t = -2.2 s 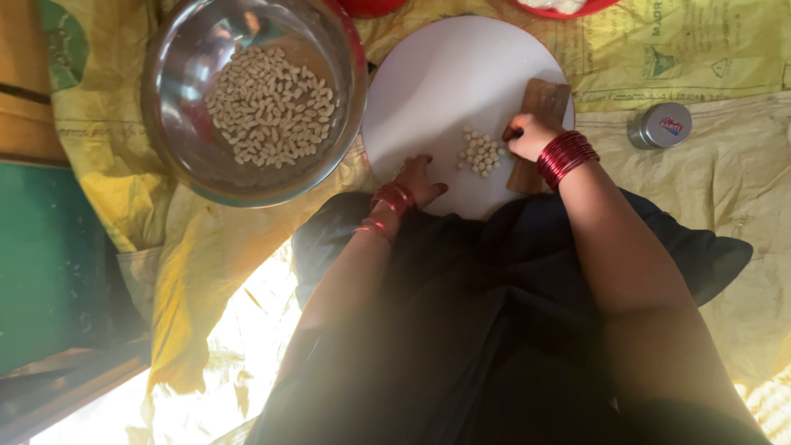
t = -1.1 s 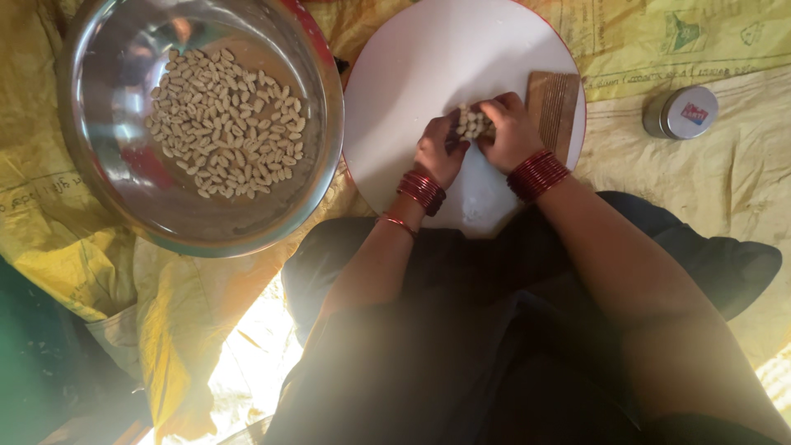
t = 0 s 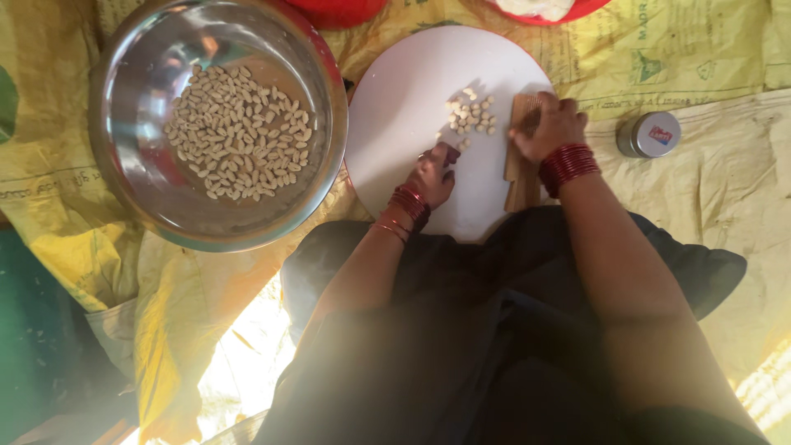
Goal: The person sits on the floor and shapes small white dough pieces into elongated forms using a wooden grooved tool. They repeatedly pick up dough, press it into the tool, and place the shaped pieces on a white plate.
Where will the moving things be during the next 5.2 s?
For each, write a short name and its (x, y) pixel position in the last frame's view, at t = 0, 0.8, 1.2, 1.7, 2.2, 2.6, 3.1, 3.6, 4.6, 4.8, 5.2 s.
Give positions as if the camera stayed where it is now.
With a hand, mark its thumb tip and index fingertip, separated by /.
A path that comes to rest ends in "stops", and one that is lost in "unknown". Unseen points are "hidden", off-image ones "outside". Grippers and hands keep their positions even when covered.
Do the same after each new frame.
wooden grooved board: (525, 151) (450, 208) (448, 198) (450, 196) (441, 197) stops
small white dough piece: hidden hidden (444, 133) (446, 134) (436, 162) (429, 185) stops
left hand: (453, 173)/(454, 153) (412, 177)/(396, 165) (415, 187)/(408, 166) (432, 196)/(420, 159) (417, 188)/(400, 158) (423, 183)/(399, 159) (431, 189)/(401, 159) (420, 174)/(403, 157) (434, 186)/(404, 168) (435, 188)/(404, 169) (428, 176)/(408, 173)
right hand: (512, 136)/(542, 95) (438, 223)/(442, 150) (454, 184)/(434, 146) (459, 147)/(444, 141) (433, 170)/(418, 162) (476, 223)/(454, 180) (449, 227)/(451, 172) (448, 230)/(450, 174) (451, 224)/(455, 174) stops

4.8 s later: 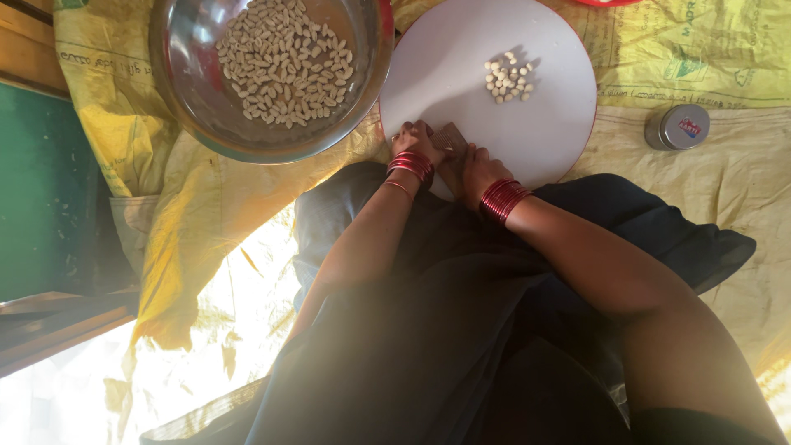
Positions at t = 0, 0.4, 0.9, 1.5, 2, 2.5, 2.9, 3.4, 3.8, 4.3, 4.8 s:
pile of small dough balls: (508, 78) (508, 78) (508, 78) (508, 78) (498, 77) (492, 116) (504, 128) stops
small white dough piece: (449, 150) (446, 146) (436, 135) (436, 114) stops
small white dough piece: hidden hidden hidden hidden hidden (460, 93) (460, 95) (453, 125) (448, 148) (444, 148) (442, 144)
left hand: (453, 154)/(426, 131) (449, 140)/(430, 135) (432, 119)/(420, 124) (421, 135)/(417, 127) (423, 138)/(421, 130) (427, 141)/(425, 132) (430, 145)/(426, 137) (428, 142)/(423, 135) (449, 146)/(423, 129) (451, 154)/(417, 124) (443, 138)/(427, 133)
right hand: (464, 191)/(477, 142) (463, 186)/(477, 144) (459, 190)/(475, 144) (480, 158)/(499, 125) (472, 95)/(516, 46) (477, 126)/(478, 113) (469, 109)/(455, 98) (450, 146)/(440, 143) (480, 196)/(466, 163) (463, 164)/(484, 168) (480, 213)/(466, 162)

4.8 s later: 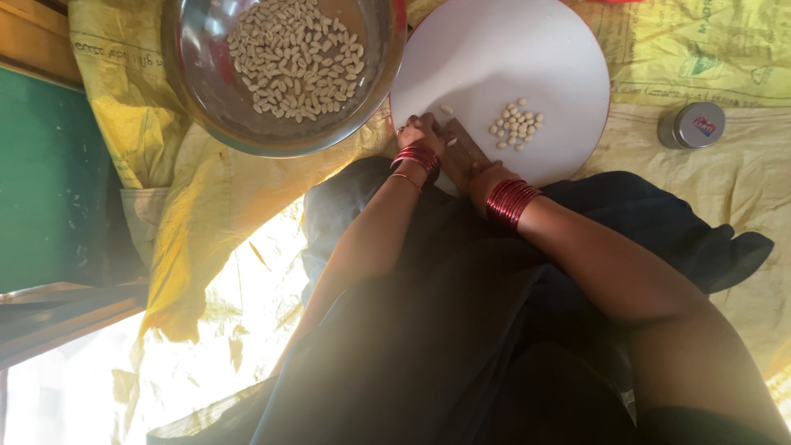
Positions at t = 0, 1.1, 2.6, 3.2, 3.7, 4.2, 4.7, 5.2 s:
small white dough piece: (451, 142) hidden (446, 115) (446, 115) (446, 115) (446, 115) (446, 115) hidden
small white dough piece: hidden hidden (456, 152) (454, 153) (449, 139) (434, 127) (424, 117) (436, 108)
left hand: (453, 136)/(436, 130) (438, 136)/(438, 126) (461, 155)/(439, 124) (461, 153)/(440, 128) (449, 128)/(438, 132) (446, 127)/(431, 127) (419, 121)/(417, 118) (426, 122)/(428, 103)
right hand: (489, 212)/(476, 161) (504, 132)/(501, 122) (485, 198)/(479, 144) (487, 192)/(480, 142) (482, 194)/(479, 146) (490, 204)/(479, 146) (514, 140)/(509, 130) (503, 138)/(496, 139)

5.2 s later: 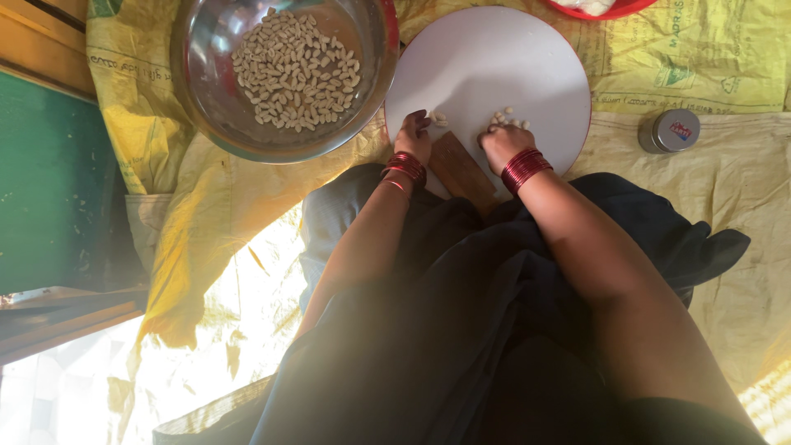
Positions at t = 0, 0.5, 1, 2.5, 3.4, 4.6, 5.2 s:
small white dough piece: hidden (446, 159) (449, 161) (436, 141) (434, 112) hidden hidden
left hand: (421, 131)/(423, 113) (433, 141)/(425, 135) (458, 160)/(430, 137) (437, 154)/(428, 143) (432, 136)/(433, 119) (435, 147)/(422, 142) (454, 156)/(425, 136)
right hand: (495, 144)/(488, 145) (462, 155)/(448, 146) (469, 179)/(471, 145) (470, 191)/(460, 141) (475, 176)/(466, 144) (463, 149)/(450, 140) (459, 190)/(468, 136)

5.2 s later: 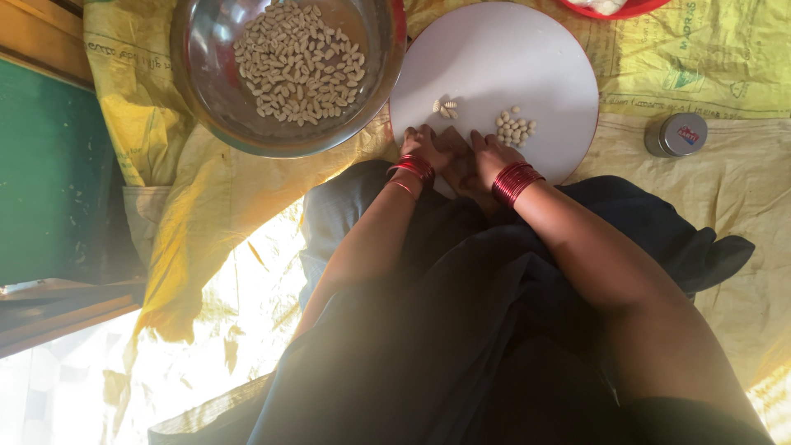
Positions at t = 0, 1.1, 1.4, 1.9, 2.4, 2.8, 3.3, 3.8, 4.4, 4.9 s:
small white dough piece: (452, 153) (441, 131) (435, 123) (436, 114) hidden hidden hidden hidden hidden hidden
small white dough piece: hidden hidden hidden hidden hidden hidden (450, 150) (453, 152) (448, 153) (440, 137)
left hand: (459, 152)/(430, 132) (436, 121)/(429, 132) (433, 120)/(430, 127) (426, 132)/(429, 115) (434, 138)/(425, 133) (442, 148)/(425, 135) (442, 145)/(426, 136) (460, 152)/(429, 135) (459, 151)/(434, 130) (435, 129)/(428, 132)
right hand: (462, 187)/(473, 133) (462, 191)/(468, 135) (460, 192)/(467, 136) (484, 157)/(485, 133) (510, 142)/(518, 136) (493, 147)/(493, 141) (461, 153)/(449, 142) (470, 190)/(479, 131) (470, 190)/(472, 134) (468, 193)/(470, 136)

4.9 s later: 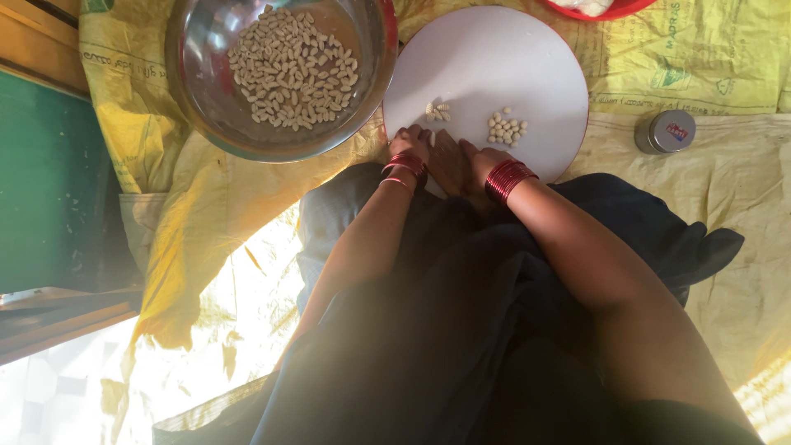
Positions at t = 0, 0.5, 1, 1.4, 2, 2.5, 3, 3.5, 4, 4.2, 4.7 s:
small white dough piece: hidden hidden hidden hidden (464, 150) (446, 161) (445, 161) (440, 157) (437, 148) (439, 149) (421, 120)
left hand: (428, 131)/(421, 134) (405, 137)/(400, 128) (421, 132)/(420, 116) (416, 132)/(416, 122) (427, 139)/(434, 123) (446, 153)/(429, 139) (447, 166)/(426, 137) (448, 153)/(427, 137) (431, 122)/(421, 131) (443, 154)/(425, 141) (415, 127)/(412, 128)
right hand: (462, 194)/(462, 138) (463, 197)/(461, 138) (479, 154)/(486, 132) (506, 144)/(510, 129) (470, 149)/(465, 144) (457, 173)/(462, 134) (458, 192)/(462, 146) (457, 190)/(462, 137) (460, 194)/(458, 138) (461, 195)/(459, 138) (502, 147)/(505, 128)

